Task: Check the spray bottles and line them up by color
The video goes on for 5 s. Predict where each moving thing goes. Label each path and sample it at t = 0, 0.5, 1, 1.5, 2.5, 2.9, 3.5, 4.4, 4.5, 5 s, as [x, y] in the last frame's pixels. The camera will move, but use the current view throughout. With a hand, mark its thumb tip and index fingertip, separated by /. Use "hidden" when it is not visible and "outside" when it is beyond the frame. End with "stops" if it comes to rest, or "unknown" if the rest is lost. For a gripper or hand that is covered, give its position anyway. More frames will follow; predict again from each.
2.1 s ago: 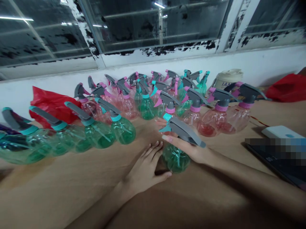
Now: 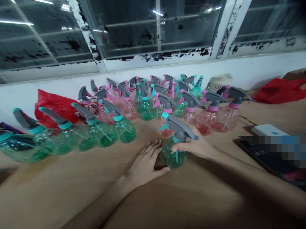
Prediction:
green spray bottle: [176, 145] [173, 147] [148, 132] [144, 124] [145, 121] stops
pink spray bottle: [166, 113] [166, 113] [166, 113] [166, 113] [167, 119] [174, 145] [187, 152] [181, 145] stops
left hand: [169, 170]/[164, 146] [159, 172]/[155, 150] [144, 182]/[142, 160] [144, 182]/[142, 160] [158, 159]/[161, 151] [178, 165]/[163, 138] [191, 179]/[180, 143] [177, 177]/[172, 143] [177, 177]/[171, 144] [175, 172]/[170, 143]
right hand: [168, 149]/[165, 121] [175, 155]/[176, 132] [145, 137]/[152, 122] [142, 127]/[148, 115] [162, 121]/[171, 115] [172, 150]/[181, 135] [179, 142]/[173, 127] [170, 131]/[168, 135] [169, 133]/[167, 133] [170, 136]/[165, 125]

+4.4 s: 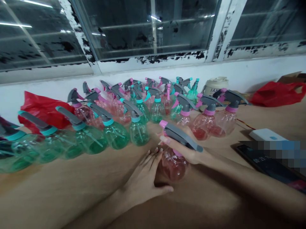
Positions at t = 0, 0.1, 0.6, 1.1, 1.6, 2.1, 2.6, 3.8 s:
left hand: [172, 189]/[167, 150] [172, 188]/[166, 151] [170, 182]/[165, 150] [171, 182]/[165, 152] [170, 183]/[159, 152] [169, 180]/[160, 154] stops
right hand: [163, 139]/[161, 142] [162, 141]/[160, 141] [163, 144]/[158, 132] [162, 145]/[157, 132] [162, 141]/[163, 144] [161, 144]/[156, 128] [162, 144]/[156, 129] [162, 142]/[159, 129]

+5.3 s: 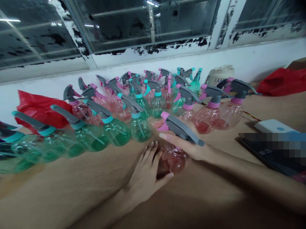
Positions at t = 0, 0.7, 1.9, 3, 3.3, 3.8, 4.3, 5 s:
pink spray bottle: [175, 147] [175, 148] [178, 147] [170, 128] [163, 120] [161, 118] stops
pink spray bottle: [187, 113] [187, 113] [187, 113] [187, 113] [187, 113] [187, 113] [187, 113] [200, 138]
left hand: [172, 174]/[163, 151] [172, 174]/[162, 150] [173, 174]/[164, 150] [172, 170]/[162, 148] [172, 171]/[161, 149] [171, 171]/[162, 149] [168, 168]/[161, 149] [184, 166]/[177, 144]
right hand: [163, 137]/[160, 129] [163, 138]/[159, 124] [164, 138]/[162, 132] [166, 134]/[173, 119] [158, 123]/[165, 111] [163, 123]/[168, 107] [186, 118]/[194, 108] [191, 146]/[200, 131]

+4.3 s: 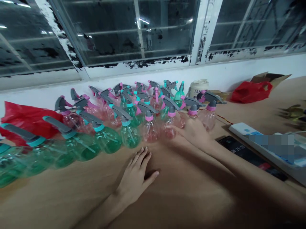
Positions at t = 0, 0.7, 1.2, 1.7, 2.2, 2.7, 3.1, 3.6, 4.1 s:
pink spray bottle: [171, 121] [179, 141] [180, 158] [187, 163] [174, 151] [171, 147] [169, 151] stops
left hand: [157, 173]/[151, 155] [170, 168]/[164, 149] [175, 175]/[168, 153] [180, 181]/[173, 158] [159, 172]/[155, 155] stops
right hand: [171, 125]/[178, 116] [174, 149]/[183, 136] [177, 161]/[171, 135] [177, 149]/[170, 138] [163, 136]/[160, 135] [158, 137]/[160, 137] [157, 143]/[161, 144] [159, 142]/[157, 139] [158, 143]/[155, 140]

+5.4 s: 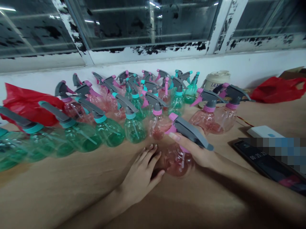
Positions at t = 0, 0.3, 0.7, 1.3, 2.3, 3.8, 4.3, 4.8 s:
right hand: [169, 138]/[168, 136] [169, 138]/[172, 141] [169, 139]/[170, 136] [169, 139]/[170, 138] [170, 139]/[173, 139] [169, 138]/[170, 134] [169, 139]/[169, 134] [169, 136]/[173, 137]

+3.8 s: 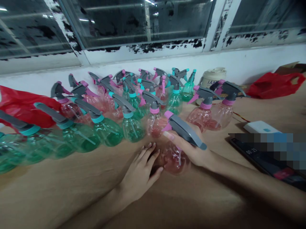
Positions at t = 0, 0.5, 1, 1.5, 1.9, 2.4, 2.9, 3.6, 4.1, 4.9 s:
pink spray bottle: [176, 148] [176, 147] [177, 148] [178, 150] [180, 151] [182, 152] [179, 121] [178, 113] stops
pink spray bottle: [201, 113] [201, 113] [201, 113] [201, 113] [201, 113] [201, 113] [201, 113] [202, 112] [199, 112] [201, 140]
left hand: [161, 168]/[160, 154] [161, 168]/[160, 154] [161, 168]/[161, 154] [161, 168]/[160, 152] [160, 167]/[159, 152] [161, 166]/[159, 151] [160, 166]/[158, 150] [160, 166]/[159, 150] [157, 164]/[159, 149] [196, 160]/[184, 132]
right hand: [165, 136]/[167, 132] [166, 136]/[166, 132] [166, 134]/[169, 135] [164, 140]/[168, 138] [168, 150]/[183, 146] [182, 161]/[180, 139] [177, 122]/[182, 113] [181, 120]/[184, 114] [208, 113]/[211, 110] [200, 145]/[210, 131]

